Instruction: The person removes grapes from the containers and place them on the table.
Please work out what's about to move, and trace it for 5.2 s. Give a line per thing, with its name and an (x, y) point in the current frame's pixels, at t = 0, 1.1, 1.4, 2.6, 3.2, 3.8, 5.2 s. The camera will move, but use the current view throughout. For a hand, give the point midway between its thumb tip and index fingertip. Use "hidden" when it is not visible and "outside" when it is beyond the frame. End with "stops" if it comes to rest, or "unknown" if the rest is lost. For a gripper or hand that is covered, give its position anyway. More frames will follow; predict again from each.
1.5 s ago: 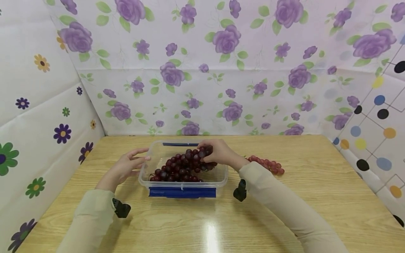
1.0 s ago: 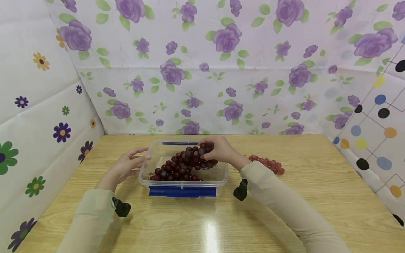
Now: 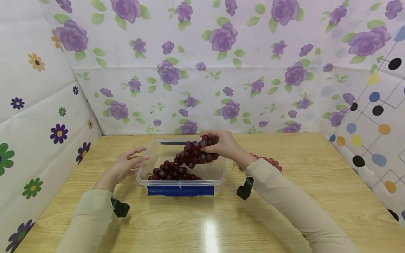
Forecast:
long dark purple grape bunch: (198, 153) (205, 150) (209, 148) (231, 142) (242, 142) (256, 144) (264, 161)
right hand: (199, 143) (209, 138) (213, 137) (237, 130) (249, 129) (264, 131) (272, 148)

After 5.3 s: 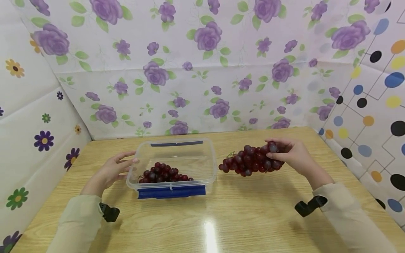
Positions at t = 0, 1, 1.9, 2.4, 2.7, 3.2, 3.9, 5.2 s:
long dark purple grape bunch: (253, 160) (247, 171) (252, 171) (249, 174) (248, 176) (235, 177) stops
right hand: (260, 146) (257, 158) (259, 163) (259, 165) (259, 166) (260, 167) (260, 164) (234, 154)

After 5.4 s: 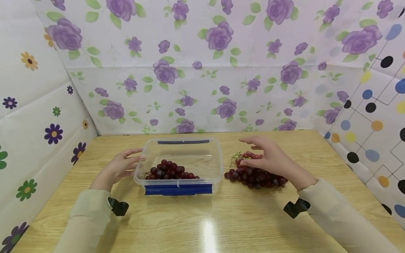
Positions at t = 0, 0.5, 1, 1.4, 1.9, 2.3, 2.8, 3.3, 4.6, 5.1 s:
right hand: (237, 151) (227, 143) (216, 140) (205, 141) (193, 144) (185, 147) (180, 156) (176, 162) (180, 172) (181, 173)

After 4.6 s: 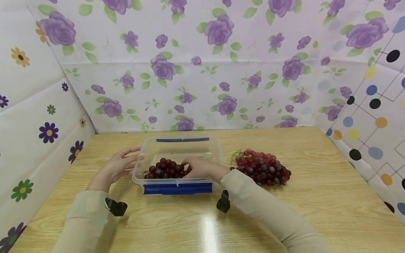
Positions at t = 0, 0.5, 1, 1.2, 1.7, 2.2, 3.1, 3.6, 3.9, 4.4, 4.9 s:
right hand: (179, 171) (181, 172) (182, 174) (182, 175) (185, 175) (181, 173) (180, 171) (179, 168) (179, 165) (179, 162) (178, 161)

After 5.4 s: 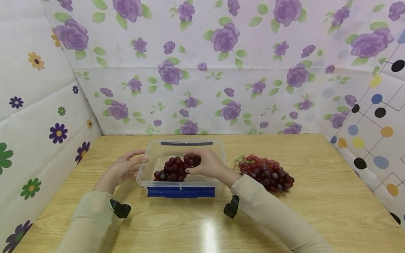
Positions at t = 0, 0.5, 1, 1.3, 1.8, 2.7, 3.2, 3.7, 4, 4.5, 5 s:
dark red grape bunch: (178, 168) (180, 167) (184, 165) (187, 163) (190, 161) (197, 156) (207, 151) (218, 149) (221, 150) (228, 160) (228, 179)
right hand: (183, 162) (185, 160) (190, 156) (193, 154) (197, 151) (204, 144) (216, 139) (228, 138) (234, 139) (241, 149) (242, 166)

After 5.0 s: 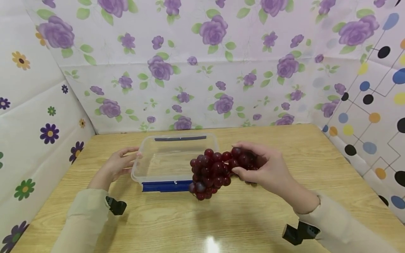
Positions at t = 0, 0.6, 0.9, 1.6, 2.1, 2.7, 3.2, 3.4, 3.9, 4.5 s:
dark red grape bunch: (218, 171) (216, 182) (216, 185) (219, 189) (223, 192) (226, 194) (230, 192) (232, 192) (239, 188) (241, 189)
right hand: (231, 158) (227, 168) (227, 171) (228, 178) (230, 181) (234, 184) (241, 183) (243, 182) (250, 182) (254, 185)

